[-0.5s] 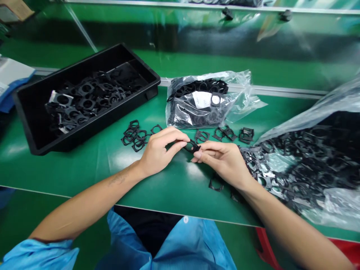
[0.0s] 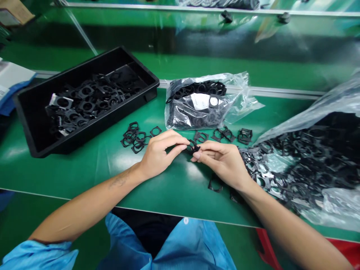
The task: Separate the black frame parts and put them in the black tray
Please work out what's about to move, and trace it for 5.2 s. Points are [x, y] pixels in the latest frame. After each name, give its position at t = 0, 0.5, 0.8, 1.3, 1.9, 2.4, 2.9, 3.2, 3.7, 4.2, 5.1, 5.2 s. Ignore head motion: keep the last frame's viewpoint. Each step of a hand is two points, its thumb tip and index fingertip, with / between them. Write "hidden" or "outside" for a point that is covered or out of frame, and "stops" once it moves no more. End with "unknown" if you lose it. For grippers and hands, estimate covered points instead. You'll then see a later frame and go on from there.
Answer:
right hand: [192, 156]/[195, 154] [192, 151]/[198, 153] [191, 157]/[195, 154] [189, 158]/[191, 155] [190, 157]/[192, 155] [187, 160]/[191, 156] [193, 151]/[194, 158] [193, 152]/[192, 153] [194, 152]/[191, 153] [195, 151]/[191, 150] [198, 150]/[198, 141] [198, 153]/[197, 152]

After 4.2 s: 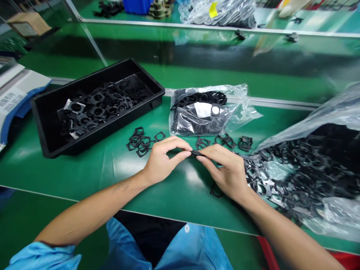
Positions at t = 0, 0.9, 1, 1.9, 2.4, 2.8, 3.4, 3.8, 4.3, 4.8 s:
left hand: [192, 150]/[191, 152] [187, 149]/[193, 149] [188, 151]/[193, 150] [193, 153]/[188, 151] [195, 157]/[191, 154] [198, 162]/[192, 159] [195, 158]/[191, 153] stops
right hand: [197, 156]/[193, 155] [201, 155]/[200, 146] [201, 158]/[200, 157] [196, 158]/[199, 157] [199, 159]/[202, 157] [197, 156]/[200, 156] [198, 155]/[202, 153] [196, 156]/[200, 155] [195, 155]/[199, 157] [192, 158]/[196, 158]

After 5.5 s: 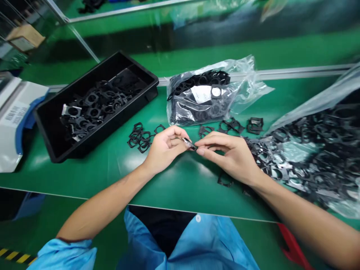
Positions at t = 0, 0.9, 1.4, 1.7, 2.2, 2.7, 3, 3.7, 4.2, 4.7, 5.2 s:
thin black plastic ring frame: [191, 145] [197, 145] [197, 147] [197, 147] [199, 152] [197, 145] [195, 146] [194, 143] [197, 145] [197, 147] [197, 148]
black frame plate with round hole: [191, 146] [197, 146] [197, 148] [197, 147] [199, 152] [197, 145] [195, 146] [194, 143] [198, 145] [198, 147] [198, 147]
left hand: [197, 142]/[187, 140] [197, 145]/[192, 141] [198, 146]/[192, 142] [197, 147]/[193, 142] [199, 159]/[195, 152] [197, 147]/[192, 142] [197, 144]/[191, 143] [196, 145]/[189, 138] [193, 146]/[192, 146] [192, 145]/[193, 146] [193, 145]/[190, 144]
right hand: [195, 152]/[194, 149] [200, 148]/[202, 151] [200, 148]/[198, 153] [200, 148]/[202, 155] [198, 146]/[203, 157] [200, 147]/[201, 150] [198, 148]/[199, 147] [198, 153]/[192, 151] [198, 151]/[199, 154] stops

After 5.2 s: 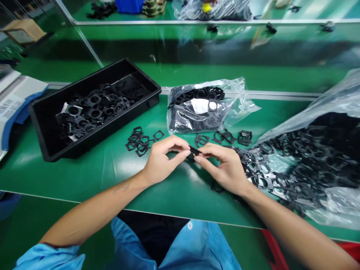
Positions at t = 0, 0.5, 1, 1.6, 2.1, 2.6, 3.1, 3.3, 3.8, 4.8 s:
thin black plastic ring frame: [193, 152] [195, 152] [194, 157] [196, 152] [195, 154] [187, 137] [104, 92] hidden hidden hidden
black frame plate with round hole: [194, 152] [196, 152] [194, 158] [196, 152] [196, 154] [188, 137] [104, 92] hidden hidden hidden
thin black plastic ring frame: [159, 135] [159, 135] [159, 135] [159, 135] [159, 135] [159, 135] [159, 135] [159, 135] [169, 132] [190, 151]
black frame plate with round hole: [202, 140] [202, 140] [202, 140] [202, 140] [202, 140] [202, 140] [202, 140] [202, 140] [202, 146] [195, 153]
left hand: [190, 149]/[187, 148] [193, 151]/[190, 149] [192, 153]/[191, 150] [192, 154]/[192, 151] [189, 152]/[190, 155] [188, 138]/[184, 136] [112, 91]/[112, 77] [151, 135]/[153, 130] [164, 134]/[168, 132] [194, 154]/[188, 155]
right hand: [195, 155]/[195, 158] [194, 154]/[196, 157] [195, 153]/[197, 160] [201, 151]/[204, 153] [201, 154]/[202, 157] [200, 144]/[200, 145] [197, 152]/[192, 156] [195, 154]/[191, 158] [204, 144]/[202, 146] [195, 151]/[194, 143]

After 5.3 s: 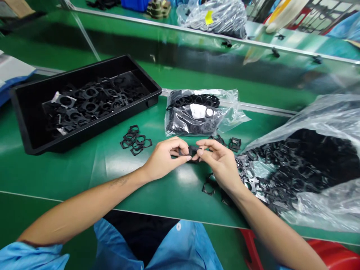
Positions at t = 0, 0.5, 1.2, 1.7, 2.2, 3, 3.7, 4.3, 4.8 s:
thin black plastic ring frame: [190, 152] [187, 146] [188, 151] [189, 151] [189, 152] [192, 152] [193, 150] [193, 150] [194, 154]
left hand: [190, 156]/[186, 156] [191, 151]/[190, 148] [189, 156]/[195, 148] [190, 156]/[195, 147] [193, 158]/[196, 150] [192, 157]/[198, 147] [190, 151]/[189, 145] [188, 148]/[185, 148] [186, 151]/[192, 152]
right hand: [196, 148]/[197, 143] [191, 151]/[195, 152] [195, 151]/[196, 153] [196, 153]/[196, 154] [195, 155]/[196, 156] [197, 150]/[198, 155] [196, 154]/[198, 153] [197, 154]/[198, 155] [199, 149]/[201, 154]

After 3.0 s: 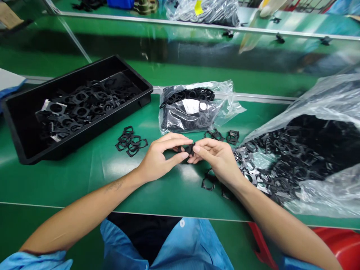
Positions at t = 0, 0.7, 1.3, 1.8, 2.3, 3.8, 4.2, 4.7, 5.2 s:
left hand: [188, 154]/[193, 143] [184, 148]/[183, 142] [183, 145]/[180, 145] [181, 148]/[186, 148] [182, 147]/[184, 147] [189, 149]/[187, 148] [189, 156]/[185, 152] [190, 155]/[185, 152] [186, 149]/[183, 147]
right hand: [191, 146]/[193, 151] [190, 150]/[194, 149] [191, 150]/[193, 152] [193, 145]/[197, 150] [192, 151]/[193, 148] [191, 151]/[201, 151] stops

